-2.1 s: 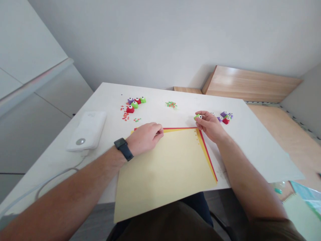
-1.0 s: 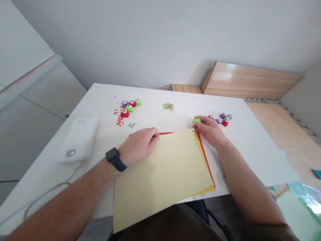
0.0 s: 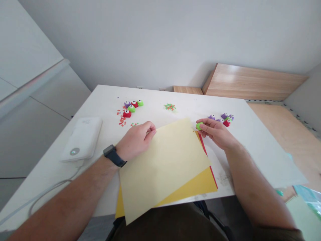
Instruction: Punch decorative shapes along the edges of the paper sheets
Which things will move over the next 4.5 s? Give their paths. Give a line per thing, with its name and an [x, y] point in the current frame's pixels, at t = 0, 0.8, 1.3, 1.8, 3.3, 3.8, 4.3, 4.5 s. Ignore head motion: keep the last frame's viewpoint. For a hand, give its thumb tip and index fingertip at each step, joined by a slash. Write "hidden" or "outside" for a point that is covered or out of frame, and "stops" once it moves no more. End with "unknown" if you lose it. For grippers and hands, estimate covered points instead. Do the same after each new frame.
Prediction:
right hand: [200, 126]/[197, 123] [198, 126]/[195, 124] [197, 127]/[195, 125] [197, 126]/[195, 125] [196, 133]/[194, 128] stops

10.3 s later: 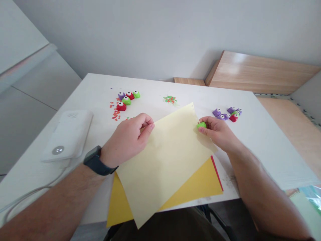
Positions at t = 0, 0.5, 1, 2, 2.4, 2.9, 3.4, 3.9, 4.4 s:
pale yellow paper sheet: [165, 157] [165, 157] [165, 156] [164, 152] [163, 154] [159, 160] stops

